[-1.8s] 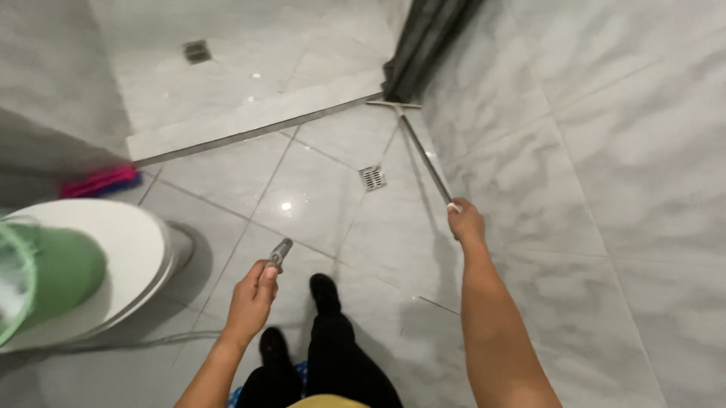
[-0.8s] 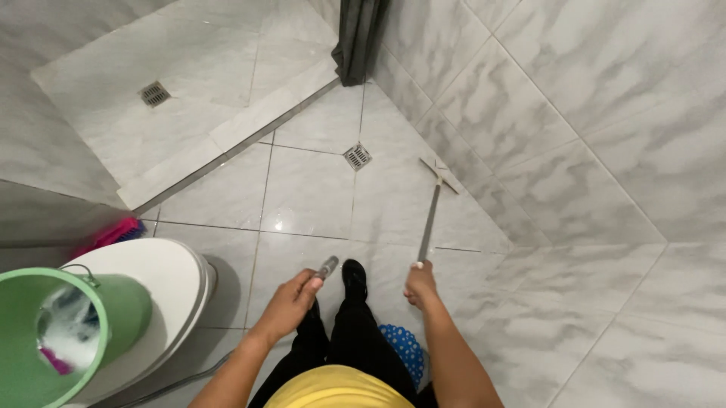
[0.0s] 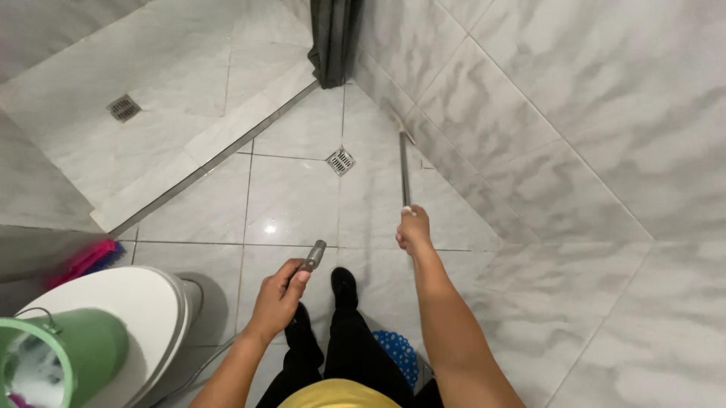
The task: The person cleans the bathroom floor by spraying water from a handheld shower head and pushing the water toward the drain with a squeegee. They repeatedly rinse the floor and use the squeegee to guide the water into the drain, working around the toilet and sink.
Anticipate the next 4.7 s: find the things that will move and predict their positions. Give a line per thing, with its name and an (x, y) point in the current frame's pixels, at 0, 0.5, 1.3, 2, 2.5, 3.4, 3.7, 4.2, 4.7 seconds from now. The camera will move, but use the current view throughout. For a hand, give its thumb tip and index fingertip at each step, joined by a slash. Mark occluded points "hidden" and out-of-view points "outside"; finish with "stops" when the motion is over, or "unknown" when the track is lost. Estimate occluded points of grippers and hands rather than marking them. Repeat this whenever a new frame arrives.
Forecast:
long-handled floor squeegee: (405, 170) (386, 141) (361, 127) (368, 200) (368, 213) (396, 290) (405, 294) (473, 392) (456, 401)
chrome handheld sprayer with hose: (312, 258) (286, 270) (254, 266) (281, 257) (258, 282) (329, 331) (367, 371) outside outside
left hand: (306, 274)/(312, 271) (281, 284)/(290, 282) (251, 283)/(263, 281) (276, 273)/(285, 271) (254, 296)/(264, 296) (326, 343)/(324, 343) (365, 383)/(362, 380) outside outside
right hand: (406, 212)/(407, 205) (354, 162)/(362, 163) (341, 166)/(353, 158) (390, 267)/(393, 249) (395, 276)/(397, 262) (421, 379)/(428, 361) (423, 381)/(430, 364) outside outside

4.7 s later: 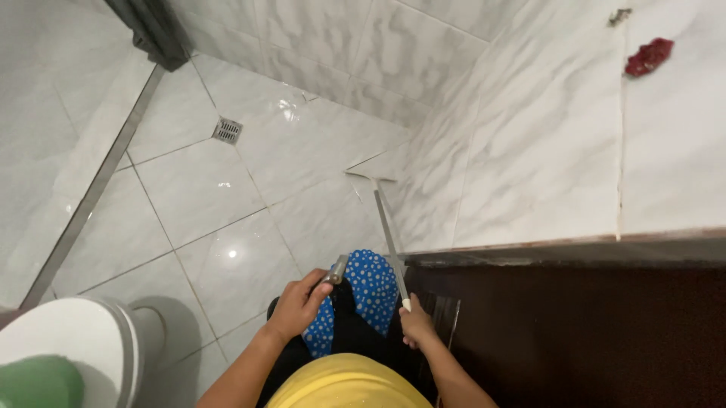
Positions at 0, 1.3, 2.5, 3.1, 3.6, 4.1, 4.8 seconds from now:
long-handled floor squeegee: (388, 237) (381, 243) (374, 238) (376, 237) (377, 236) (382, 250) (400, 266)
chrome handheld sprayer with hose: (335, 273) (310, 254) (316, 265) (325, 277) (337, 295) (352, 328) (381, 326)
left hand: (328, 287)/(332, 280) (303, 267)/(309, 273) (309, 277)/(312, 280) (321, 288)/(323, 293) (333, 303)/(332, 308) (346, 333)/(343, 336) (377, 331)/(369, 334)
right hand: (405, 310)/(412, 295) (394, 316)/(392, 307) (377, 287)/(373, 286) (374, 284)/(380, 283) (374, 295)/(380, 291) (379, 325)/(386, 317) (419, 359)/(424, 348)

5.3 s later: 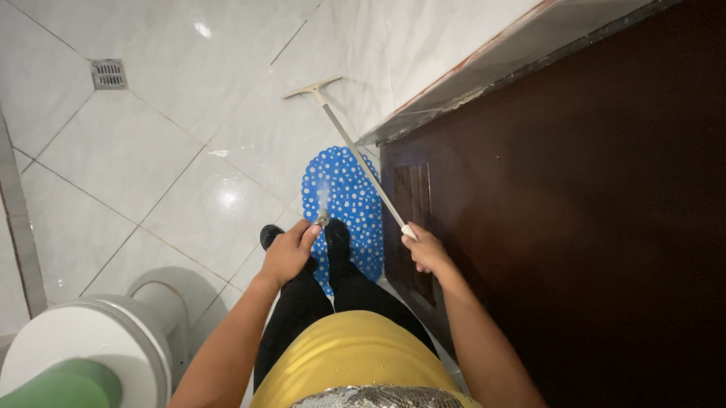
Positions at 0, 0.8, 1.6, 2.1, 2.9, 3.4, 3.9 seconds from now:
long-handled floor squeegee: (358, 158) (349, 158) (335, 159) (231, 105) (144, 200) (68, 274) (32, 268)
chrome handheld sprayer with hose: (320, 222) (307, 208) (268, 193) (193, 190) (141, 275) (92, 333) (66, 291)
left hand: (317, 226)/(314, 235) (303, 221)/(307, 225) (266, 207)/(274, 209) (193, 204)/(206, 205) (153, 275)/(168, 273) (101, 331)/(130, 321) (66, 292)/(91, 281)
right hand: (407, 240)/(411, 228) (387, 240)/(393, 225) (377, 237)/(378, 216) (301, 160)/(299, 142) (220, 168)/(211, 162) (111, 201)/(103, 198) (15, 184)/(11, 185)

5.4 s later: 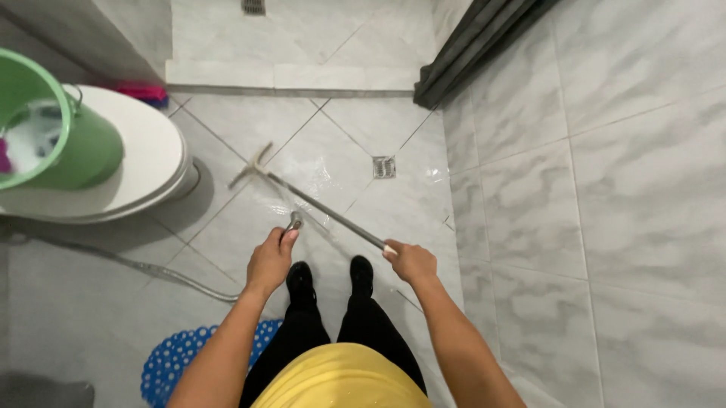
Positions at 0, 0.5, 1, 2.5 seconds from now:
long-handled floor squeegee: (318, 206) (416, 255) (425, 285) (433, 225)
chrome handheld sprayer with hose: (292, 224) (326, 252) (342, 281) (336, 258)
left hand: (294, 231)/(292, 240) (322, 257)/(318, 260) (338, 285)/(332, 284) (326, 267)/(326, 265)
right hand: (389, 254)/(388, 245) (456, 352)/(463, 341) (419, 380)/(424, 378) (418, 293)/(424, 287)

